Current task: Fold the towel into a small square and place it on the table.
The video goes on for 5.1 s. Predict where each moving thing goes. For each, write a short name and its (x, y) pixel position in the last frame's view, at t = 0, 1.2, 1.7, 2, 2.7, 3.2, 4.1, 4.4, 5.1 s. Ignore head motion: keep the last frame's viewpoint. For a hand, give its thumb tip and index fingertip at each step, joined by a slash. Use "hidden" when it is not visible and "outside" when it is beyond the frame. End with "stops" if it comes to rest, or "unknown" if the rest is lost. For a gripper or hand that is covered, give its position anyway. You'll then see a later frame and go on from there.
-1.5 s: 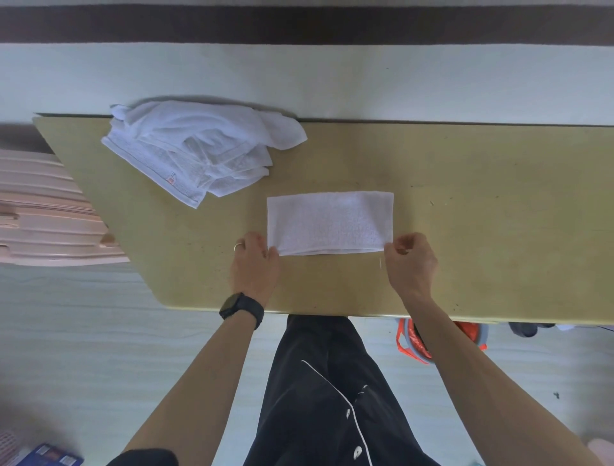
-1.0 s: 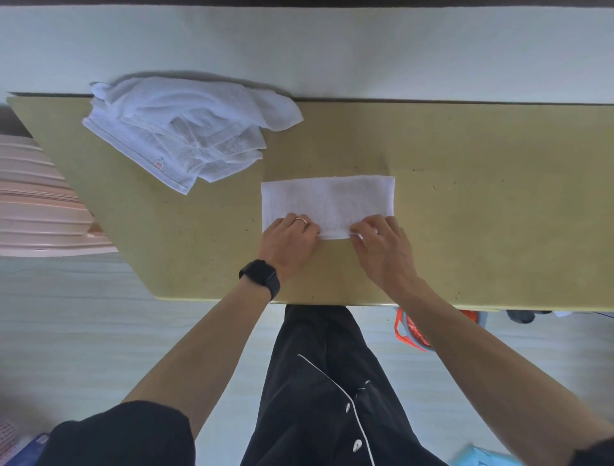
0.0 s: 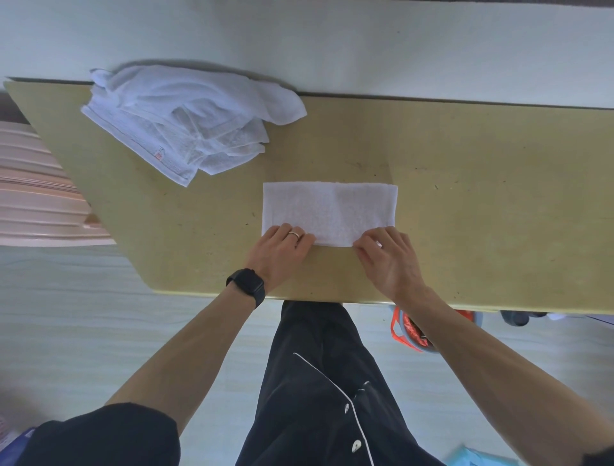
small white towel: (330, 213) (331, 218) (329, 219) (331, 220) (357, 208) (342, 236) (347, 225) (345, 215) (347, 213)
left hand: (288, 245)/(300, 240) (298, 244)/(300, 237) (322, 222)/(297, 186) (317, 222)/(297, 187) (343, 207)/(357, 189) (308, 297)/(329, 288) (323, 213)/(319, 210) (319, 186)/(318, 177) (327, 177)/(321, 172)
right hand: (364, 242)/(363, 247) (366, 251)/(360, 237) (345, 219)/(361, 188) (352, 221)/(370, 189) (374, 258)/(381, 237) (377, 300)/(369, 291) (371, 210)/(374, 206) (375, 190)/(372, 188) (380, 190)/(383, 190)

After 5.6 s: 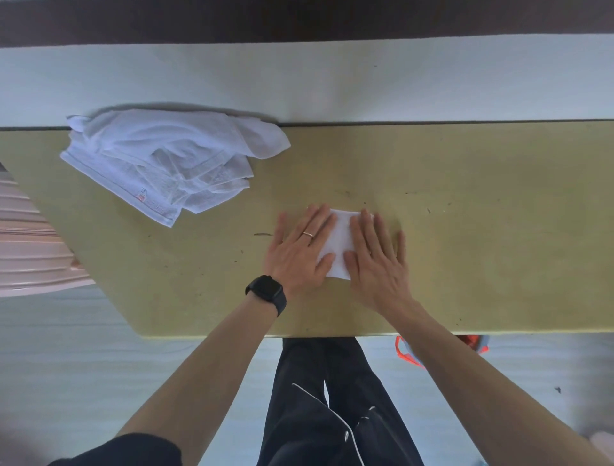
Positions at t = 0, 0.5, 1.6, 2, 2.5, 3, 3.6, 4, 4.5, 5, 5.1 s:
small white towel: (339, 243) (338, 242) (344, 246) (337, 245) (339, 254) (295, 322) outside outside hidden outside outside
left hand: (329, 253)/(327, 216) (307, 264)/(295, 253) (328, 254)/(327, 220) (321, 240)/(299, 237) (319, 247)/(314, 244) (268, 315)/(278, 308) outside unknown
right hand: (353, 252)/(360, 221) (359, 255)/(377, 225) (356, 270)/(372, 240) (355, 241)/(382, 237) (355, 248)/(361, 247) (292, 329)/(278, 310) outside outside unknown

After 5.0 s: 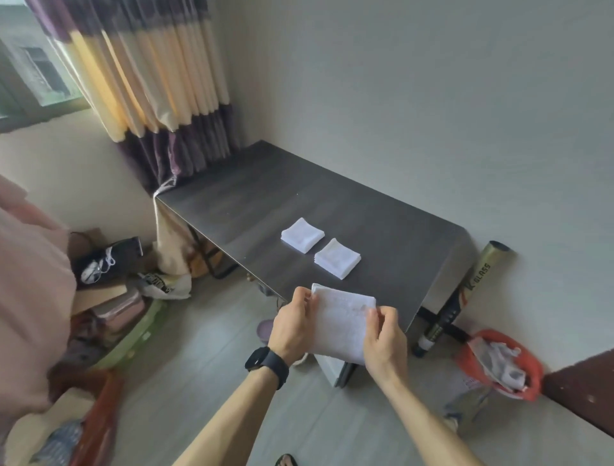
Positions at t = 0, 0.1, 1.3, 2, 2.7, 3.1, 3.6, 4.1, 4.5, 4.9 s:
small white towel: (340, 324) (335, 306) (338, 255) (339, 254) (340, 262) (340, 257) (340, 257) hidden hidden hidden
left hand: (315, 303)/(312, 305) (313, 289)/(309, 291) (332, 236)/(327, 242) (334, 241)/(333, 236) (335, 258)/(340, 245) (339, 251)/(348, 240) (510, 384)/(540, 376) unknown
right hand: (375, 311)/(373, 324) (369, 292)/(367, 303) (358, 252)/(355, 258) (356, 253)/(359, 257) (345, 259)/(359, 259) (359, 255)/(374, 255) (534, 432)/(557, 431) unknown

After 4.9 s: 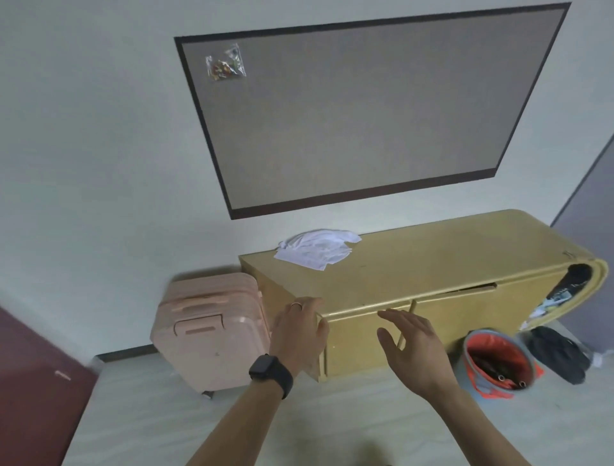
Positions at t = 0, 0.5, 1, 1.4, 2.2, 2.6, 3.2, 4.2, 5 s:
small white towel: hidden hidden (318, 228) (319, 233) (326, 190) (361, 181) (379, 187) (409, 238) (381, 245)
left hand: (323, 319)/(323, 301) (336, 260)/(332, 252) (309, 246)/(304, 241) (303, 242)/(299, 240) (328, 169)/(333, 171) (341, 159)/(338, 166) (355, 173)/(346, 180) (378, 247)/(376, 248) (353, 236)/(354, 241)
right hand: (381, 334)/(378, 315) (372, 258)/(370, 249) (341, 262)/(343, 256) (338, 274)/(342, 264) (329, 178)/(329, 172) (356, 167)/(361, 168) (400, 169)/(400, 174) (432, 229)/(435, 230) (399, 233)/(398, 233)

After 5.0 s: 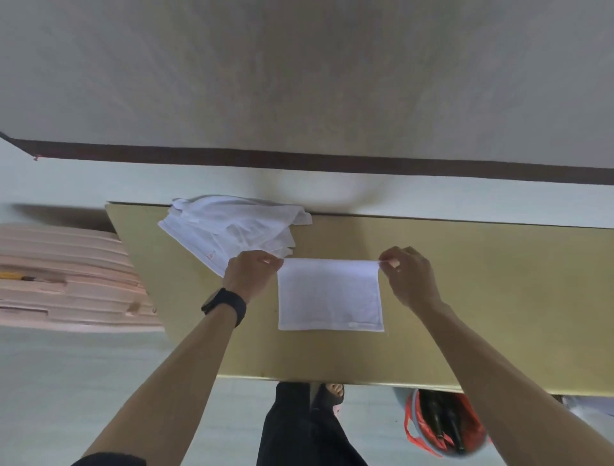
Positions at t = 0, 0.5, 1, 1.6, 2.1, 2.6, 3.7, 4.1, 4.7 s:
small white towel: (330, 293) (329, 299) (331, 305) (332, 308) (332, 308) (330, 306) (349, 305) (343, 309) (343, 328)
left hand: (282, 258)/(282, 264) (282, 312)/(277, 312) (280, 323)/(275, 326) (280, 326)/(276, 328) (281, 329)/(276, 331) (320, 307)/(315, 287) (333, 296)/(352, 281) (317, 386)/(318, 355) (321, 370)/(318, 371)
right hand: (383, 265)/(380, 264) (380, 307)/(381, 311) (384, 323)/(382, 324) (386, 328)/(384, 329) (383, 330)/(388, 332) (342, 301)/(346, 279) (358, 355)/(363, 343) (351, 391)/(355, 363) (365, 385)/(365, 383)

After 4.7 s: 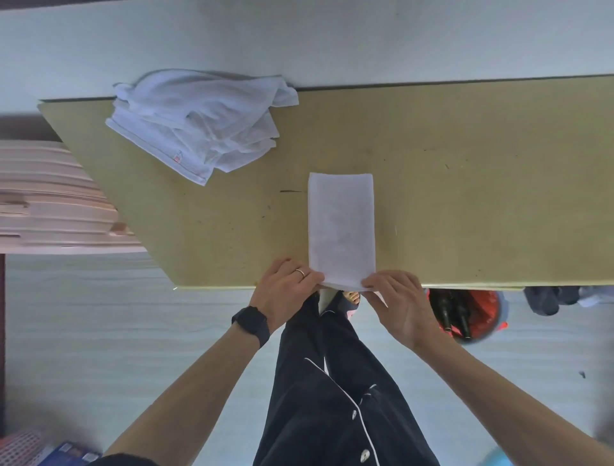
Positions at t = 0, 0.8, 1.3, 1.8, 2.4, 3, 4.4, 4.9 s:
small white towel: (342, 231) (343, 206) (344, 206) (342, 206) (342, 204) (349, 204) outside outside
left hand: (318, 277)/(315, 277) (320, 175)/(321, 169) (321, 172)/(321, 168) (334, 213)/(332, 180) (316, 197)/(296, 190) (330, 187)/(316, 195) unknown
right hand: (369, 289)/(369, 286) (376, 178)/(372, 178) (373, 175)/(369, 175) (352, 210)/(364, 181) (364, 199)/(397, 189) (363, 192)/(372, 194) outside outside

